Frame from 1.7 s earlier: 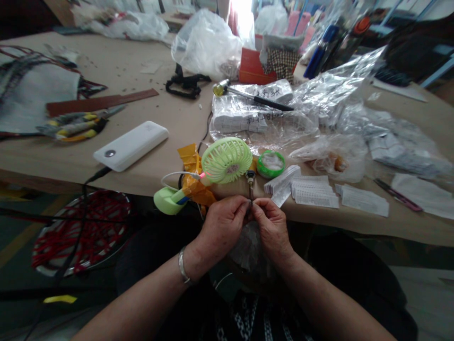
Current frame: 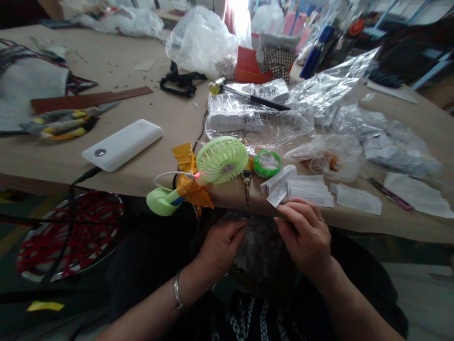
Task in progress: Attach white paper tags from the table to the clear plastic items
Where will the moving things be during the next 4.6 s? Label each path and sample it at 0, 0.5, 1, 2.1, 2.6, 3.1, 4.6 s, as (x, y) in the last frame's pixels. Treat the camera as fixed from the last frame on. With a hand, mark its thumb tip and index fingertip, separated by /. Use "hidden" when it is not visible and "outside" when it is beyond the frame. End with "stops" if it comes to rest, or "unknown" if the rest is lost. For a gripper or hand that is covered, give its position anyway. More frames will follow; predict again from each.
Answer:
white paper tag: (278, 194) (277, 198) (282, 206) (271, 250) (270, 249) (270, 248) (283, 256)
white paper tag: hidden hidden hidden hidden hidden (302, 202) (277, 254)
left hand: (244, 231)/(250, 227) (252, 236)/(258, 237) (279, 230)/(283, 240) (279, 237)/(282, 241) (278, 235)/(281, 241) (278, 234)/(282, 241) (292, 246)/(290, 252)
right hand: (278, 221)/(276, 211) (282, 207)/(275, 206) (282, 214)/(278, 212) (305, 209)/(300, 203) (306, 202)/(303, 201) (305, 205)/(301, 204) (346, 218)/(347, 203)

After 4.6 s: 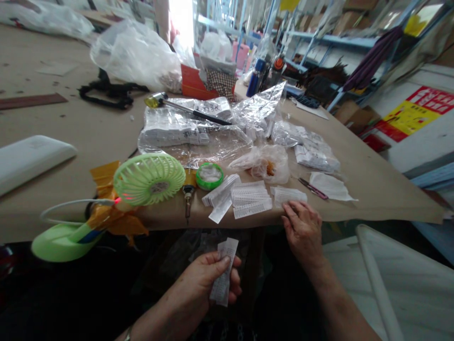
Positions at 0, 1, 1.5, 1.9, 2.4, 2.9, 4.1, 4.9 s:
white paper tag: (225, 271) (213, 270) (214, 281) (222, 306) (216, 301) (215, 310) (202, 299) (198, 273)
white paper tag: hidden (215, 269) (215, 282) hidden hidden hidden hidden hidden
left hand: (236, 257)/(236, 264) (222, 256)/(228, 254) (222, 266)/(232, 272) (232, 294)/(241, 306) (229, 288)/(230, 306) (228, 292)/(230, 313) (220, 282)/(216, 305) (209, 272)/(207, 296)
right hand: (284, 217)/(283, 204) (223, 280)/(214, 287) (236, 269)/(234, 238) (235, 304)/(217, 278) (228, 285)/(222, 253) (230, 287)/(219, 268) (213, 287)/(205, 260) (203, 258)/(205, 262)

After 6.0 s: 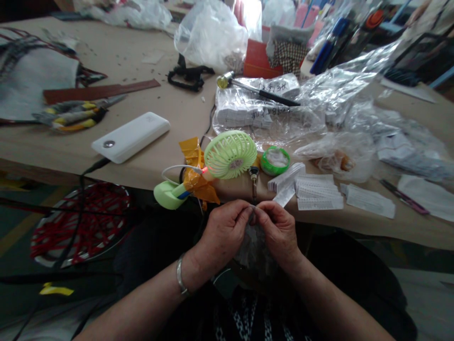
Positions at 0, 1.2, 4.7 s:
right hand: (257, 212)/(255, 215) (257, 202)/(255, 204) unknown

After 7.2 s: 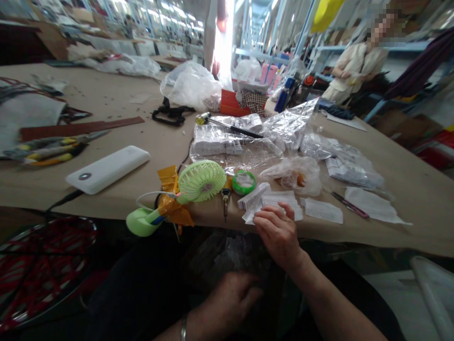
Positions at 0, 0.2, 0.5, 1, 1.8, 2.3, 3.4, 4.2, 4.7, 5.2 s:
white paper tag: (252, 215) (253, 218) (249, 249) (251, 263) (250, 264) (250, 265) (258, 273) (255, 276) (256, 275) (248, 272)
white paper tag: hidden hidden hidden hidden hidden (279, 210) (257, 272) (254, 276) (256, 275) hidden
white paper tag: hidden hidden hidden hidden hidden hidden hidden hidden (328, 218) (247, 272)
left hand: (258, 292)/(262, 296) (259, 275)/(264, 281) (249, 236)/(259, 242) (260, 248)/(261, 251) unknown
right hand: (257, 221)/(253, 223) (258, 223)/(255, 225) (255, 263)/(249, 266) (281, 225)/(276, 217) (282, 212)/(278, 215) (287, 218)/(280, 216) (266, 276)/(258, 283) (316, 230)/(318, 215) (328, 230)/(325, 226) (256, 277)/(249, 279)

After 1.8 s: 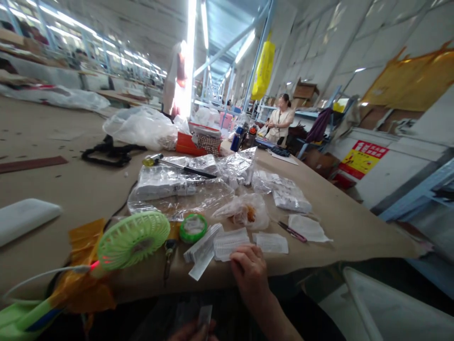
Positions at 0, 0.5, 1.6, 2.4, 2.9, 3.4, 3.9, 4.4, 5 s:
white paper tag: hidden (232, 258) outside outside outside hidden hidden hidden hidden
white paper tag: hidden hidden hidden hidden (275, 257) outside outside hidden hidden
right hand: (235, 259)/(231, 263) (240, 266)/(233, 265) outside (271, 271)/(270, 252) (277, 270)/(274, 266) outside outside (212, 337)/(209, 320) outside

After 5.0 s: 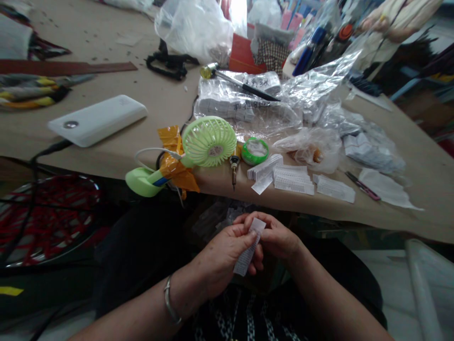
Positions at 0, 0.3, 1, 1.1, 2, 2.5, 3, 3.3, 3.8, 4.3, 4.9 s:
white paper tag: (249, 246) (241, 241) (231, 219) (230, 214) (229, 193) (229, 194) (228, 204) (228, 208) hidden hidden hidden
white paper tag: hidden hidden hidden hidden hidden hidden hidden hidden (262, 182) (249, 218) (251, 229)
left hand: (262, 231)/(263, 247) (252, 227)/(256, 239) (237, 221)/(239, 238) (234, 221)/(239, 230) (226, 189)/(228, 199) (225, 192)/(230, 199) (225, 199)/(230, 205) (224, 206)/(228, 211) (227, 214)/(234, 210) (262, 206)/(261, 211) (262, 214)/(261, 218)
right hand: (257, 236)/(245, 227) (251, 232)/(247, 209) (237, 214)/(237, 218) (235, 212)/(236, 215) (235, 190)/(234, 193) (235, 191)/(234, 194) (237, 202)/(235, 205) (265, 209)/(262, 203) (266, 192)/(260, 187) (257, 230)/(247, 230) (292, 196)/(287, 194)

